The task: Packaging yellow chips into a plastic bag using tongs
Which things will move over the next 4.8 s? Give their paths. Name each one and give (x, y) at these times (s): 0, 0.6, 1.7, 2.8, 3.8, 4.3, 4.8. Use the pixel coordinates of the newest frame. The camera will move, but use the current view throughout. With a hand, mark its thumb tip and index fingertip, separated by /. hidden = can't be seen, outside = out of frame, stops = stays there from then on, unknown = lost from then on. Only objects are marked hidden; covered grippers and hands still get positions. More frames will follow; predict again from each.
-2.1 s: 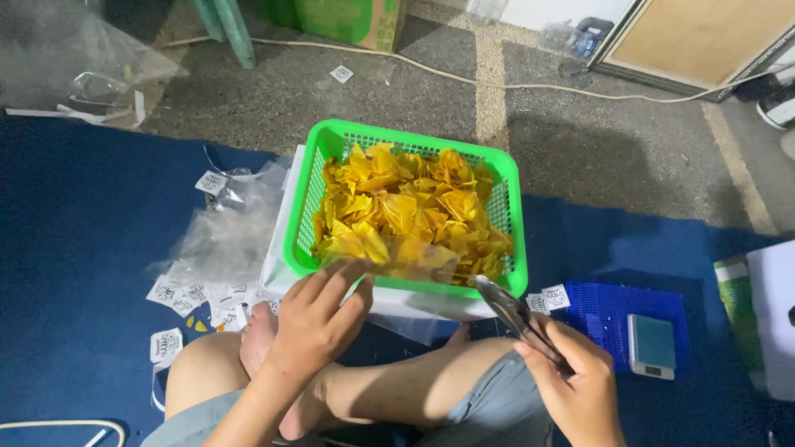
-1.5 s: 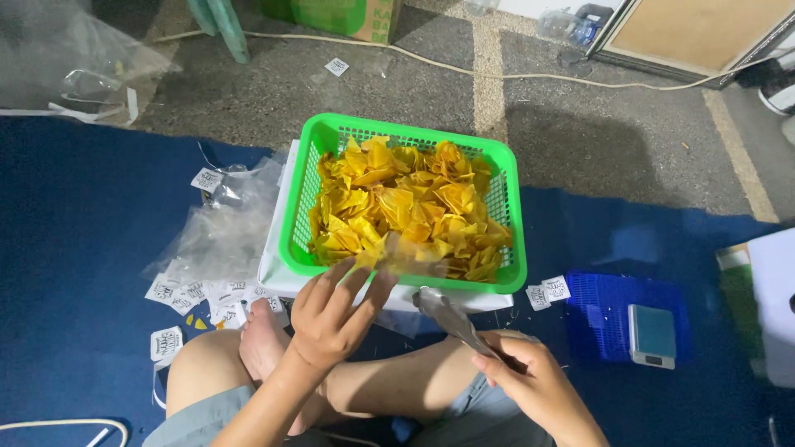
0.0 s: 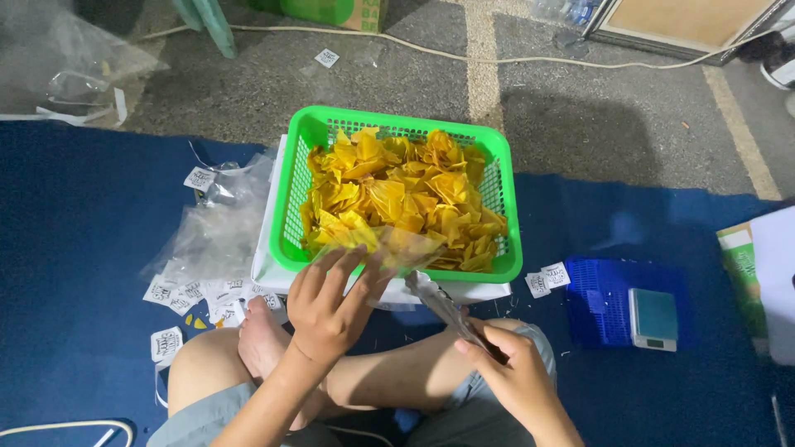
metal tongs: (452, 315) (510, 299) (471, 304) (509, 274) (528, 281) (517, 280) (527, 279)
small clear plastic bag: (388, 251) (399, 257) (403, 262) (437, 288) (446, 326) stops
left hand: (389, 269)/(377, 264) (374, 275)/(392, 261) (394, 275)/(397, 266) (414, 292)/(417, 276) (429, 316)/(433, 313) (427, 300)/(422, 306) (433, 312)/(429, 306)
right hand: (460, 344)/(453, 329) (522, 317)/(535, 291) (505, 317)/(502, 290) (502, 315)/(499, 308) (472, 311)/(496, 270) (459, 316)/(479, 276) (470, 311)/(494, 272)

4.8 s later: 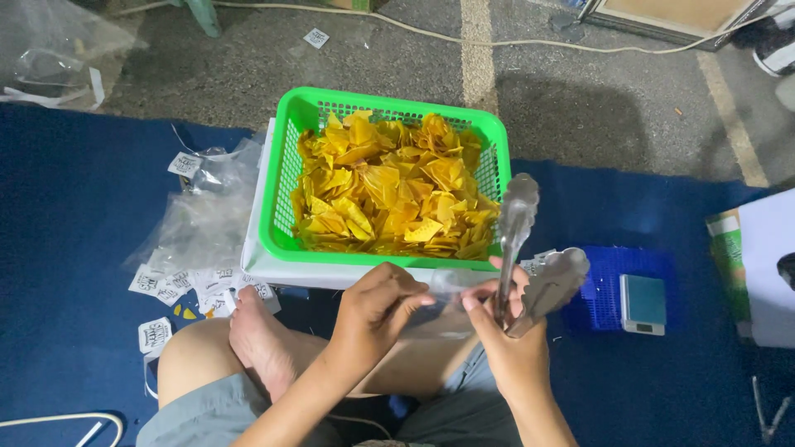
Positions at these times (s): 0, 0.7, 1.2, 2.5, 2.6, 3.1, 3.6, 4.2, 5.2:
metal tongs: (524, 267) (480, 289) (477, 273) (483, 261) (498, 261) (502, 279) (502, 279) (490, 275) (542, 308)
small clear plastic bag: (445, 310) (441, 311) (436, 304) (437, 319) (442, 316) (448, 321) (446, 326) (448, 327) (408, 324)
left hand: (430, 302)/(425, 296) (439, 318)/(435, 291) (423, 303)/(422, 294) (446, 339)/(448, 299) (445, 349)/(455, 295) (446, 337)/(459, 314) (442, 327)/(450, 319) (435, 328)/(444, 337) (411, 301)/(411, 307)
right hand: (467, 300)/(491, 260) (455, 306)/(462, 285) (451, 312)/(469, 276) (448, 313)/(452, 268) (454, 308)/(466, 262) (455, 321)/(459, 271) (451, 315)/(463, 270) (457, 314)/(468, 284) (547, 350)/(568, 297)

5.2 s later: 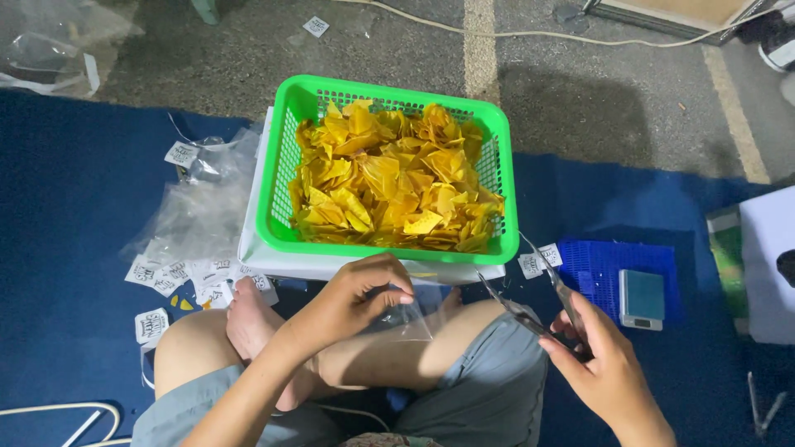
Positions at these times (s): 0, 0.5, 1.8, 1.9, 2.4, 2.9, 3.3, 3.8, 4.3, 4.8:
metal tongs: (542, 304) (493, 322) (481, 329) (479, 329) (477, 332) (464, 326) (467, 341) (453, 347) (455, 328) (456, 329)
small clear plastic bag: (407, 319) (405, 319) (411, 313) (411, 314) (423, 322) (419, 341) (448, 342) (432, 339) (432, 320) (431, 319)
left hand: (410, 296)/(410, 302) (410, 299)/(412, 300) (420, 315)/(428, 288) (428, 323)/(435, 298) (441, 334)/(428, 302) (415, 326)/(441, 313) (437, 340)/(441, 336) (397, 354)/(411, 318) (402, 315)/(406, 303) (399, 294)/(398, 293)
right hand: (546, 346)/(568, 294) (494, 369)/(498, 310) (517, 364)/(508, 327) (514, 364)/(503, 327) (507, 360)/(495, 325) (495, 355)/(484, 322) (488, 363)/(477, 337) (479, 373)/(471, 347) (485, 358)/(480, 328) (483, 358)/(480, 312)

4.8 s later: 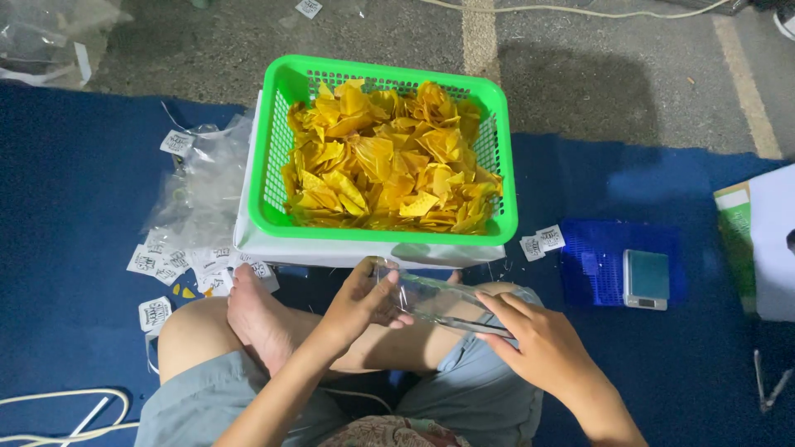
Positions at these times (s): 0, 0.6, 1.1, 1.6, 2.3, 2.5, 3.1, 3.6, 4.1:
metal tongs: (455, 309) (458, 310) (454, 315) (450, 321) (460, 328) (478, 328) (556, 298) (447, 207) (450, 192)
small clear plastic bag: (429, 299) (430, 303) (431, 307) (431, 316) (433, 320) (424, 314) (390, 302) (303, 260) (285, 256)
left hand: (395, 275)/(395, 274) (407, 351)/(390, 258) (404, 343)/(417, 285) (409, 336)/(425, 279) (400, 336)/(416, 285) (394, 329)/(395, 283) (387, 320)/(353, 270) (326, 275)/(251, 238) (309, 270)/(230, 234)
right hand: (482, 337)/(478, 291) (482, 335)/(476, 300) (472, 343)/(467, 294) (471, 348)/(466, 300) (488, 363)/(485, 306) (515, 368)/(511, 313) (571, 334)/(581, 297) (466, 244)/(472, 192) (477, 222)/(475, 187)

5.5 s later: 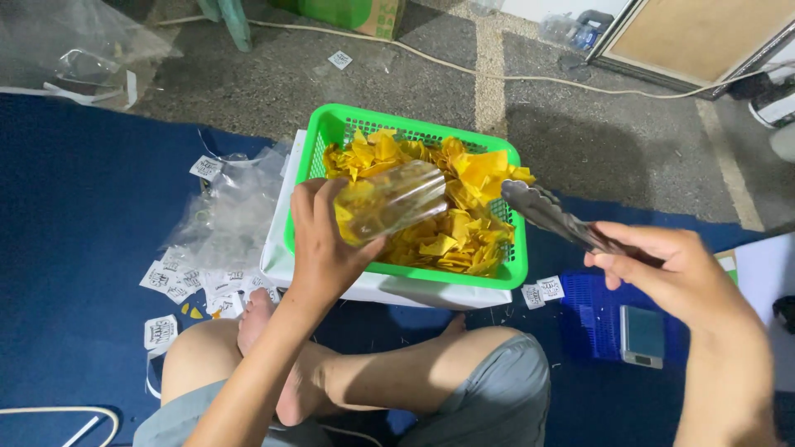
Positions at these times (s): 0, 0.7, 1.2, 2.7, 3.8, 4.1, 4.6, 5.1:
metal tongs: (574, 226) (571, 213) (543, 217) (494, 184) (594, 184) (589, 199) (607, 214) (586, 207)
small clear plastic bag: (390, 201) (419, 210) (435, 212) (344, 211) (406, 212) (414, 221) (429, 219) (435, 225)
small bunch of yellow chips: (487, 173) (460, 195) (416, 220) (328, 228) (377, 225) (387, 231) (394, 235) (400, 244)
large yellow chip: hidden hidden hidden (415, 159) (462, 179) (458, 204) (481, 219) (475, 215)
left hand: (384, 234)/(343, 182) (408, 238)/(380, 180) (429, 249)/(398, 190) (358, 238)/(305, 192) (411, 236)/(364, 188) (418, 236)/(385, 188) (417, 250)/(391, 194) (428, 252)/(410, 212)
right hand: (605, 264)/(593, 224) (622, 242)/(595, 204) (581, 248)/(561, 206) (526, 210)/(519, 185) (647, 206)/(617, 166) (639, 221)/(611, 183) (651, 231)/(626, 200) (636, 222)/(606, 197)

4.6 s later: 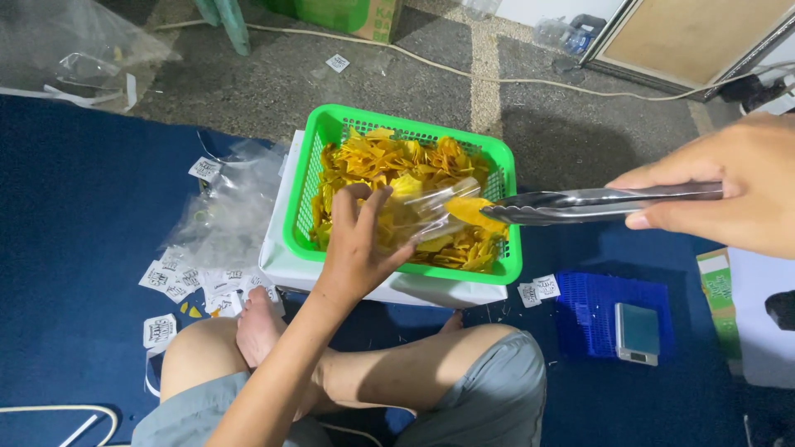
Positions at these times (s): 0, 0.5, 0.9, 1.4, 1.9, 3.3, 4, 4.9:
metal tongs: (596, 205) (576, 199) (566, 201) (585, 197) (560, 204) (572, 203) (586, 199) (555, 225)
small clear plastic bag: (425, 214) (430, 219) (424, 218) (421, 223) (419, 225) (407, 220) (399, 224) (400, 227)
small bunch of yellow chips: (390, 228) (396, 237) (392, 237) (387, 238) (387, 238) (379, 251) (366, 259) (366, 262)
large yellow chip: (475, 212) (468, 208) (454, 207) (471, 205) (451, 214) (444, 209) (465, 198) (442, 236)
left hand: (413, 244)/(387, 189) (424, 246)/(406, 206) (423, 245)/(406, 209) (420, 245)/(405, 213) (425, 255)/(413, 216) (406, 236)/(400, 207) (379, 227)/(397, 212) (394, 234)/(411, 217)
right hand: (638, 221)/(614, 191) (623, 212)/(595, 188) (608, 216)/(586, 189) (628, 211)/(601, 186) (602, 210)/(576, 190) (622, 217)/(583, 179) (685, 210)/(626, 170) (647, 222)/(581, 199)

